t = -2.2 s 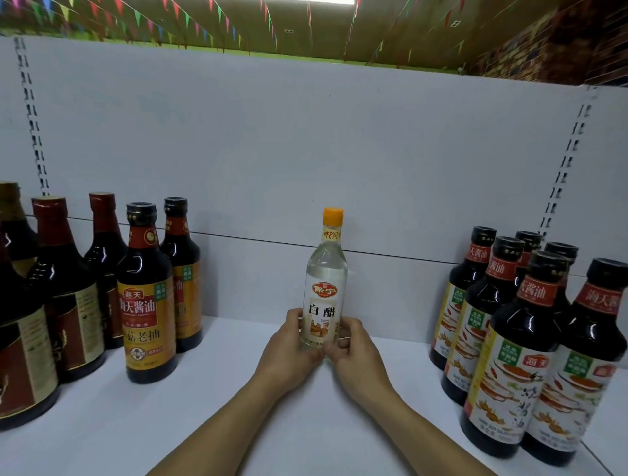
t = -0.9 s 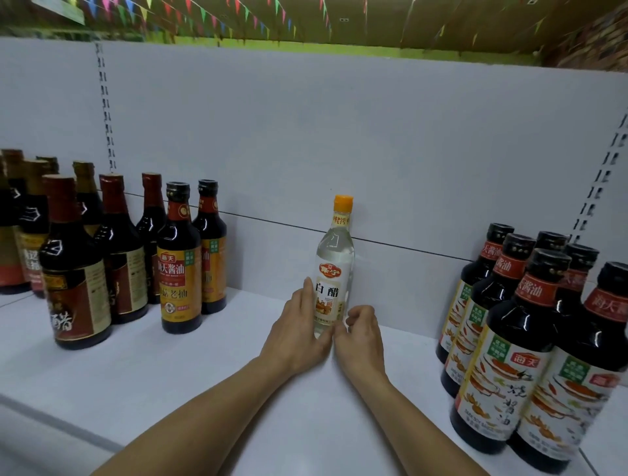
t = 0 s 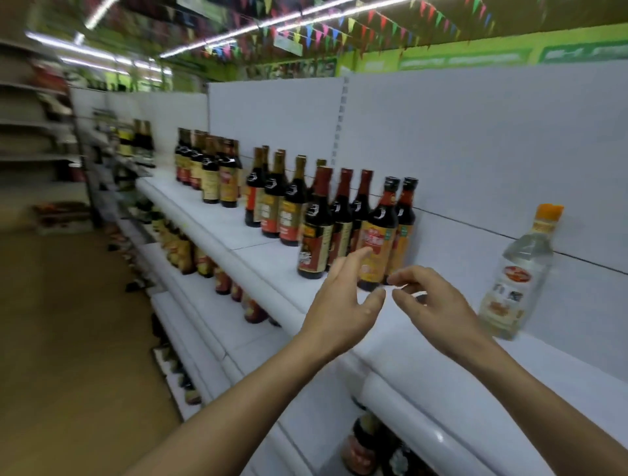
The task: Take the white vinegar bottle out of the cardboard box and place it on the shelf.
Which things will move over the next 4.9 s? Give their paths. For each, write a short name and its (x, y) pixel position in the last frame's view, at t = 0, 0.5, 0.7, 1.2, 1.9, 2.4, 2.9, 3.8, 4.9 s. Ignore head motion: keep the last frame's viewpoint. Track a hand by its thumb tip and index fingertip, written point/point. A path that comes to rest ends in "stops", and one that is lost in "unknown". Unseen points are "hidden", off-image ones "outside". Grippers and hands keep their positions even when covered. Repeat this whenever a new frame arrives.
clear white vinegar bottle with orange cap: hidden hidden hidden outside outside outside outside outside (72, 471)
left hand: (380, 284)/(370, 243) (123, 355)/(108, 306) (33, 404)/(15, 355) outside outside outside outside outside (120, 468)/(105, 401)
right hand: (396, 289)/(388, 281) (121, 358)/(127, 337) (35, 395)/(34, 376) outside outside outside outside outside (61, 423)/(69, 417)

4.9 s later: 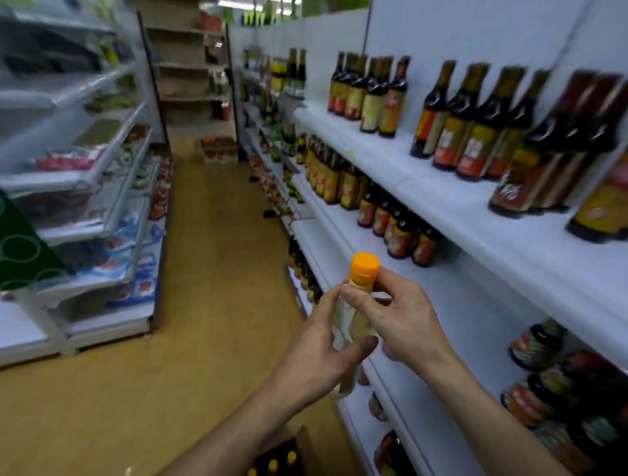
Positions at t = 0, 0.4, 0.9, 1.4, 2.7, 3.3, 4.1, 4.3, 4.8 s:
clear white vinegar bottle with orange cap: (352, 324) (514, 276) outside outside outside outside outside outside outside
left hand: (378, 334)/(356, 282) (536, 288)/(504, 219) outside outside outside outside outside outside outside
right hand: (343, 287)/(345, 285) (523, 207)/(500, 207) outside outside outside outside outside outside outside

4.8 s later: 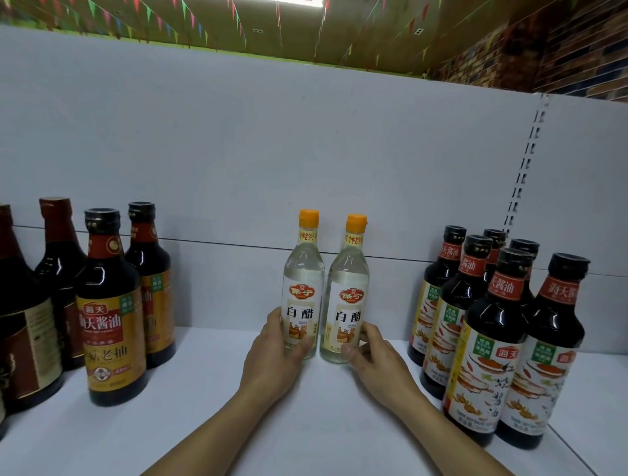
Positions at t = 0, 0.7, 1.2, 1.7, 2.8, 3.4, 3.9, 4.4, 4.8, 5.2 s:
left hand: (310, 333)/(290, 307) (313, 340)/(285, 303) (315, 343)/(279, 301) (310, 372)/(257, 322) unknown
right hand: (342, 344)/(350, 322) (336, 354)/(349, 325) (337, 355)/(350, 324) (346, 368)/(357, 350) unknown

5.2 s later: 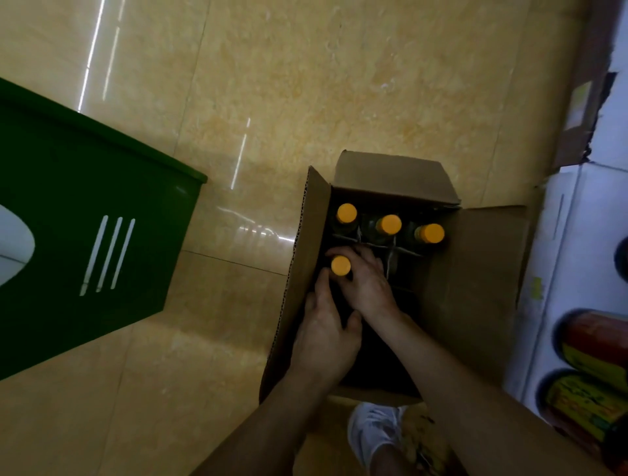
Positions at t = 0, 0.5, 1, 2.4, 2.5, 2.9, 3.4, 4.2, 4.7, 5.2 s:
clear white vinegar bottle with orange cap: (341, 274) (382, 298) hidden hidden hidden hidden hidden hidden hidden hidden
left hand: (359, 307)/(324, 258) (382, 324)/(337, 234) unknown
right hand: (331, 270)/(327, 252) (361, 293)/(354, 260) unknown

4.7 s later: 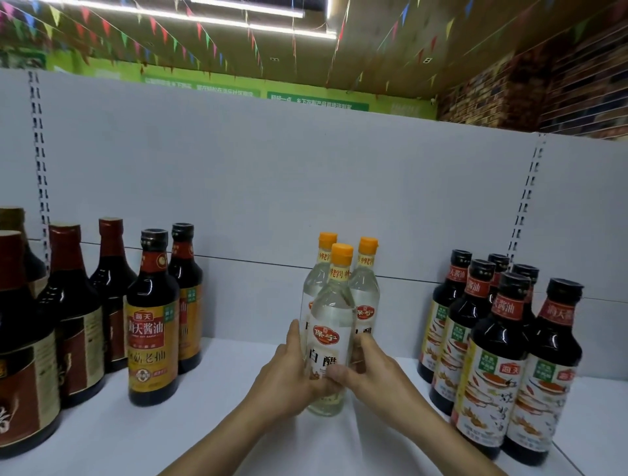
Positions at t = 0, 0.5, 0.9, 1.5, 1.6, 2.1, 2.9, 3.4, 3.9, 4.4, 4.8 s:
clear white vinegar bottle with orange cap: (331, 332) (327, 324) (323, 324) (322, 320) (322, 320) (321, 319) (322, 321) (322, 321) hidden hidden hidden
left hand: (344, 382)/(316, 324) (342, 382)/(325, 330) (339, 380)/(316, 337) (336, 383)/(313, 333) (335, 383)/(313, 334) (335, 384)/(314, 335) (299, 381)/(256, 325) outside unknown
right hand: (327, 366)/(339, 343) (329, 372)/(331, 347) (328, 368)/(330, 348) (329, 375)/(329, 353) (328, 376)/(329, 354) (328, 376)/(328, 354) (304, 382)/(301, 354) outside unknown

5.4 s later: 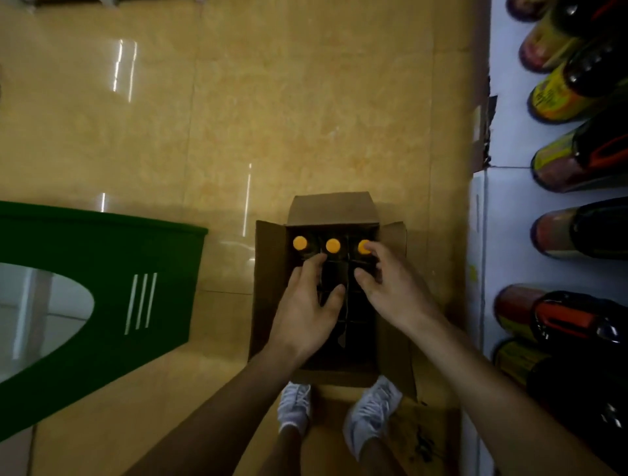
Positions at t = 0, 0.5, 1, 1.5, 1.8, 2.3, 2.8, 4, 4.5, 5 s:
clear white vinegar bottle with orange cap: (363, 254) (359, 254) (360, 256) (365, 264) (373, 280) hidden hidden hidden hidden hidden
left hand: (339, 283)/(322, 248) (346, 290)/(331, 259) (341, 291)/(327, 260) (346, 290)/(326, 242) (378, 322)/(352, 233) unknown
right hand: (355, 267)/(363, 239) (350, 255)/(358, 235) (349, 252)/(350, 245) (354, 269)/(357, 252) (371, 282)/(373, 245) unknown

